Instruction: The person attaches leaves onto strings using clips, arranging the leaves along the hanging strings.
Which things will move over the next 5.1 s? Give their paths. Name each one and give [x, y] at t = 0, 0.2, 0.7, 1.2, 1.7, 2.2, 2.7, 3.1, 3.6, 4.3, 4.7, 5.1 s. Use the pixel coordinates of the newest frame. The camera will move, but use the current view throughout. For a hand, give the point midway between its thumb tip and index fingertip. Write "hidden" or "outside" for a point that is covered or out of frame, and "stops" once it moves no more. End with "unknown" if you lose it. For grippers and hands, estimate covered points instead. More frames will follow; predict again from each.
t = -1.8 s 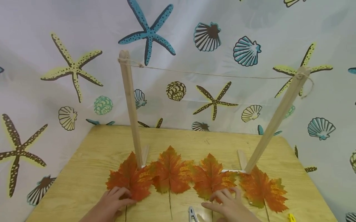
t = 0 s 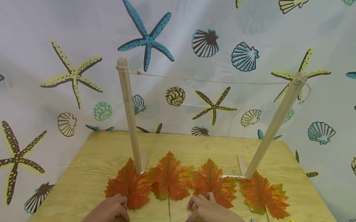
orange maple leaf: [128, 185] [128, 185] [129, 186] [132, 188] [132, 189] [134, 188] [137, 186] [141, 183] [130, 220] [141, 212] [151, 207] [155, 199]
gray clothespin: hidden hidden hidden [191, 218] [190, 216] [193, 207] [196, 201] [196, 200] [194, 197] [188, 185] [186, 176] [181, 166]
left hand: [127, 209] [126, 210] [128, 209] [134, 208] [134, 209] [140, 206] [146, 204] [149, 198] [152, 192] [157, 179] [156, 169] [155, 165]
right hand: [177, 214] [177, 215] [178, 215] [178, 208] [177, 207] [179, 198] [182, 192] [183, 192] [183, 191] [177, 180] [175, 169] [171, 159]

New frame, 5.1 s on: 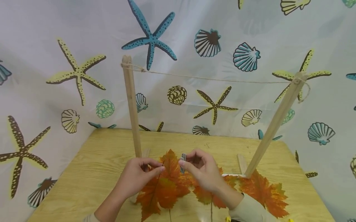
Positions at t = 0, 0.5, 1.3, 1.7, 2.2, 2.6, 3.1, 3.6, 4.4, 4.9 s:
orange maple leaf: [156, 195] [157, 181] [157, 166] [159, 155] [158, 146] [157, 138] [155, 135] [158, 128] [158, 121] [158, 121]
gray clothespin: [182, 163] [174, 146] [170, 122] [163, 113] [159, 99] [154, 89] [152, 84] [148, 65] [152, 64] [153, 69]
left hand: [157, 162] [154, 155] [152, 136] [152, 129] [151, 120] [150, 113] [147, 109] [149, 102] [150, 91] [149, 87]
right hand: [172, 156] [166, 142] [162, 120] [156, 112] [151, 100] [147, 89] [144, 81] [141, 65] [144, 63] [145, 68]

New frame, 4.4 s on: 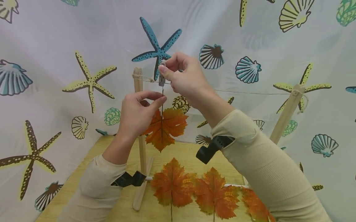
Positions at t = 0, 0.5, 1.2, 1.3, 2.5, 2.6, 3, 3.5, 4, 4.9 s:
orange maple leaf: [165, 127] [165, 127] [165, 132] [164, 132] [160, 135] stops
gray clothespin: [162, 74] [162, 79] [163, 83] [163, 85] [158, 92] stops
left hand: [158, 99] [157, 95] [157, 99] [157, 101] [149, 109] [149, 110] [151, 113] [152, 120] [150, 127] [151, 138]
right hand: [154, 73] [155, 78] [154, 81] [153, 83] [171, 93] [171, 95] [170, 104] [170, 112] [175, 122] [179, 136]

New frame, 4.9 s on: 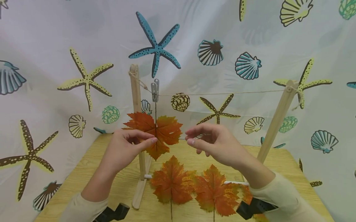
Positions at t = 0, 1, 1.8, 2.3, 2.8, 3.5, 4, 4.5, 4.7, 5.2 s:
left hand: [149, 136] [154, 145] [160, 157] [165, 167] [165, 172] [167, 178] [167, 181] [166, 186] [168, 188] [169, 191]
right hand: [177, 135] [179, 143] [181, 147] [182, 149] [185, 155] [187, 162] [192, 167] [195, 173] [196, 174] [200, 179]

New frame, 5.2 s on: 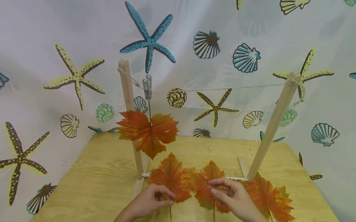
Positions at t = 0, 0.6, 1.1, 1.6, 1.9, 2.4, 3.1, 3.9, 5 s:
left hand: [166, 190] [164, 194] [165, 198] [165, 198] [164, 198] [166, 198] [167, 196] [171, 198] [174, 197]
right hand: [198, 177] [203, 193] [211, 204] [217, 213] [215, 215] [215, 218] [214, 220] [213, 216] [208, 219]

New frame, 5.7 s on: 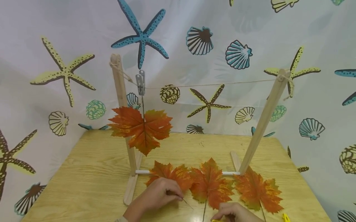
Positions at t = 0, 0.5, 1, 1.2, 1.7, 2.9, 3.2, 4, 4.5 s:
orange maple leaf: [170, 175] [169, 174] [170, 173] [172, 172] [176, 170] [175, 190] [175, 187] [178, 177] [178, 172]
yellow clothespin: [216, 220] [213, 216] [212, 204] [211, 202] [212, 197] [204, 171] [205, 164] [200, 145] [197, 136]
left hand: [174, 190] [173, 188] [176, 184] [176, 181] [177, 176] [178, 160] [177, 157] [177, 150] [178, 144]
right hand: [202, 208] [201, 204] [199, 194] [198, 192] [198, 185] [193, 164] [192, 158] [188, 141] [185, 133]

